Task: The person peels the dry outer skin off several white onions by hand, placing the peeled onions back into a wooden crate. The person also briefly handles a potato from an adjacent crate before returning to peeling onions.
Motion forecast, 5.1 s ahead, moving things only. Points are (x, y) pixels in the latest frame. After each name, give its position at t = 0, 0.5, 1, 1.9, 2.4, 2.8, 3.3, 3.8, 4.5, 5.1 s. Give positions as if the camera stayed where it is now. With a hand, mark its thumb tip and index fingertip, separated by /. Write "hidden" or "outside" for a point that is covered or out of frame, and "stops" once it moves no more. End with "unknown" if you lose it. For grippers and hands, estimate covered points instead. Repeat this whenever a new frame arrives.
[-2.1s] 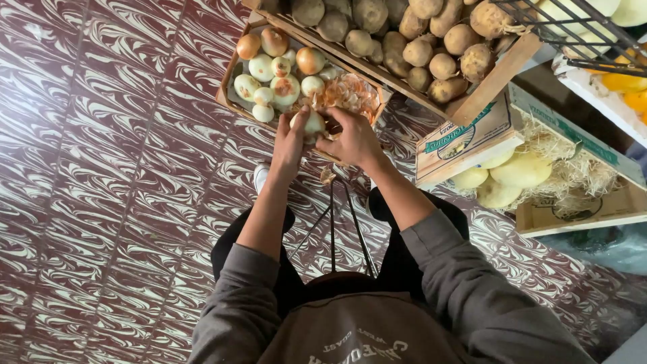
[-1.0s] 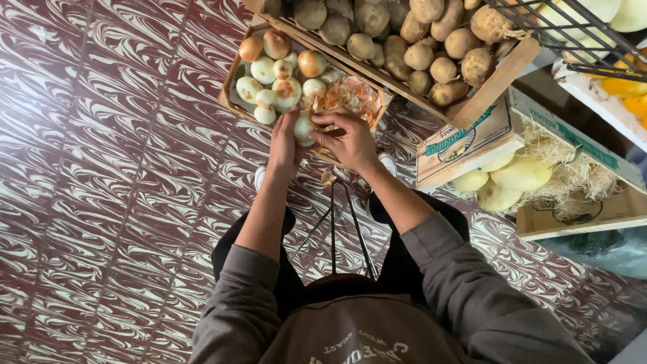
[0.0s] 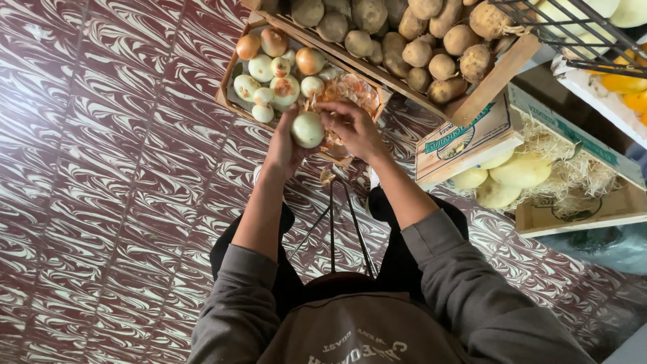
small white onion: (307, 129) (305, 120) (308, 115) (346, 111) (258, 82) (251, 82) stops
dry onion skin scraps: (327, 176) (327, 176) (327, 176) (327, 176) (327, 176) (327, 176) hidden hidden (328, 182) (332, 132)
left hand: (293, 103)/(314, 117) (284, 101)/(318, 115) (299, 120)/(310, 101) (316, 119)/(323, 125) (304, 176)/(299, 168) (304, 206)/(298, 202) (308, 214)/(303, 206) (316, 209)/(314, 207) (319, 209)/(312, 212) (324, 181)/(319, 183)
right hand: (323, 115)/(320, 105) (314, 126)/(317, 97) (309, 134)/(316, 100) (358, 96)/(337, 98) (261, 93)/(247, 77) (273, 155)/(268, 150) (281, 150)/(281, 147) (295, 186)/(287, 173) (322, 180)/(328, 182) (317, 141)/(341, 122)

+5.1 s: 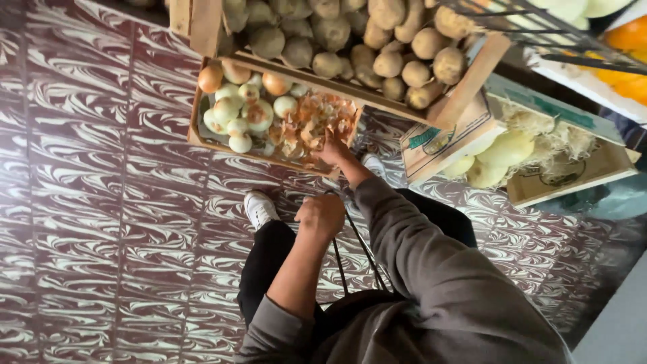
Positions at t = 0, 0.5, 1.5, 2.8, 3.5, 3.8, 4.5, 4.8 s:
large white onion: hidden outside (307, 167) (331, 145) (310, 156) (316, 158) (315, 172) (321, 166)
left hand: (325, 199)/(319, 202) (335, 182)/(333, 191) (297, 157)/(315, 161) (307, 136)/(303, 127) (353, 176)/(310, 130) (339, 178)/(305, 128) (295, 142)/(319, 154) (311, 139)/(321, 141)
right hand: (305, 155)/(325, 129) outside (307, 176)/(304, 135) (323, 159)/(338, 125) (315, 141)/(311, 133) (303, 154)/(308, 135) (309, 152)/(294, 142) (324, 128)/(319, 121)

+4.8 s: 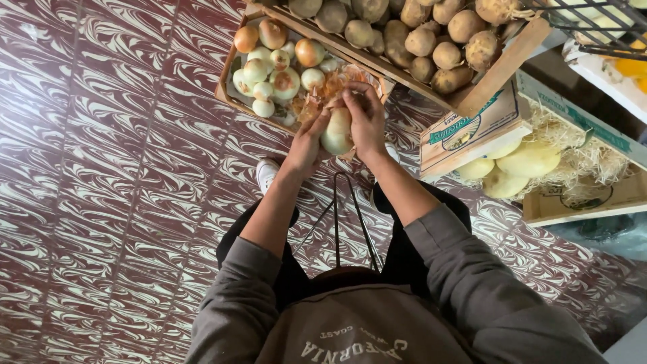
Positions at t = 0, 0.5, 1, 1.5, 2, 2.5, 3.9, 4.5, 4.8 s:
large white onion: (337, 131) (334, 116) (332, 124) (326, 131) (319, 120) (324, 131) (330, 110) (308, 113) (302, 117)
left hand: (331, 102)/(341, 109) (314, 95)/(328, 87) (333, 116)/(329, 94) (317, 107)/(318, 105) (312, 104)/(307, 91) (317, 100)/(330, 109) (343, 134)/(314, 83) (309, 114)/(304, 88) (281, 95)/(307, 101)
right hand: (346, 93)/(343, 86) (335, 107)/(325, 89) (338, 104)/(339, 104) (329, 107)/(320, 102) (322, 105)/(318, 91) (329, 97)/(332, 99) (330, 104)/(337, 97) (332, 93)/(331, 91) (335, 96)/(324, 84)

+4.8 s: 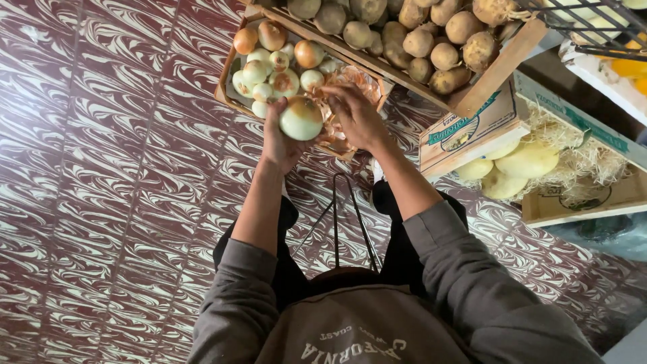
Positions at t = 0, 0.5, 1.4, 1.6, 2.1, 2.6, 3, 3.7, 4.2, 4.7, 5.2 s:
large white onion: (300, 118) (312, 130) (307, 125) (301, 118) (300, 114) (309, 114) (307, 126) (304, 118) (296, 119) (290, 115) (291, 115)
left hand: (279, 97)/(306, 103) (297, 99)/(326, 117) (299, 100)/(306, 93) (287, 97)/(299, 91) (291, 99)/(295, 80) (305, 107)/(297, 92) (277, 96)/(294, 106) (281, 100)/(291, 92) (268, 96)/(284, 91) (257, 94)/(274, 89) (273, 96)/(277, 93)
right hand: (333, 97)/(322, 85) (321, 109)/(311, 110) (305, 142)/(305, 105) (309, 131)/(318, 122) (316, 105)/(313, 91) (307, 117)/(306, 88) (311, 98)/(305, 96) (309, 119)/(309, 94) (297, 132)/(293, 96) (310, 118)/(314, 113) (309, 111)/(314, 108)

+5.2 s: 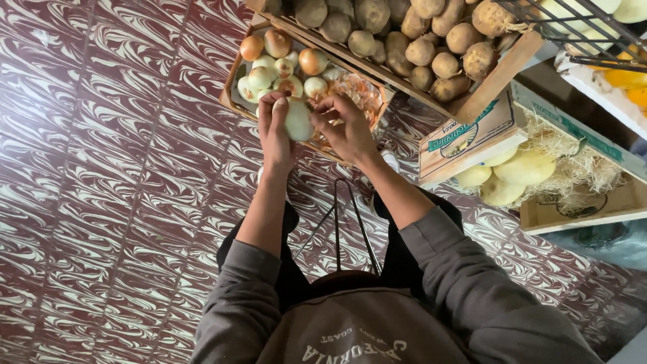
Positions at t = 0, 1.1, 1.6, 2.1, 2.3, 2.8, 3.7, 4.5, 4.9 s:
large white onion: (296, 118) (298, 117) (301, 117) (307, 123) (308, 124) (310, 126) (303, 119) (305, 127) (304, 128)
left hand: (279, 100)/(283, 97) (288, 97)/(297, 94) (278, 95)/(302, 102) (291, 99)/(311, 108) (294, 100)/(312, 110) (303, 98)/(314, 111) (285, 96)/(296, 104) (295, 97)/(309, 114) (295, 99)/(309, 117)
right hand: (314, 115)/(319, 112) (311, 114)/(310, 99) (336, 103)/(330, 92) (317, 111)/(315, 105) (315, 128)/(317, 103) (329, 111)/(328, 107) (313, 122)/(311, 117) (319, 122)/(317, 121) (316, 124)/(316, 122)

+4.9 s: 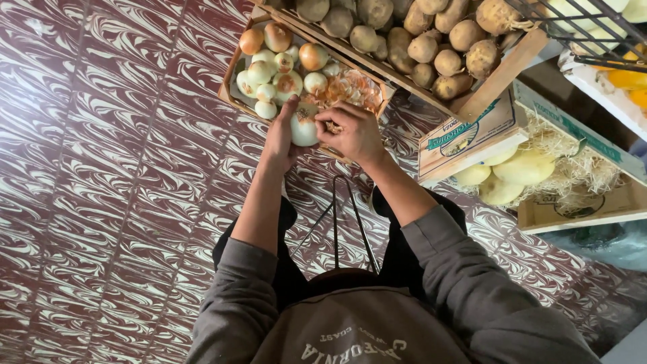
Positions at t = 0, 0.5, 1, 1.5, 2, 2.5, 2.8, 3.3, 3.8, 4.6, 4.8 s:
large white onion: (304, 124) (310, 128) (349, 103) (299, 75) stops
brown-skinned onion: hidden hidden hidden hidden hidden outside (374, 144) (330, 135) (323, 139) (345, 125) (342, 133)
left hand: (296, 94)/(309, 113) (302, 97)/(311, 117) (339, 171)/(335, 172) (324, 161)/(316, 164) (329, 152)/(327, 136) (337, 138)/(329, 131) (349, 135)/(350, 120) (320, 127)/(325, 131) (311, 120)/(319, 121) (327, 120)/(337, 115) (326, 119)/(338, 107)
right hand: (316, 120)/(316, 118) (336, 110)/(328, 106) (334, 97)/(355, 88) (297, 91)/(298, 56) unknown

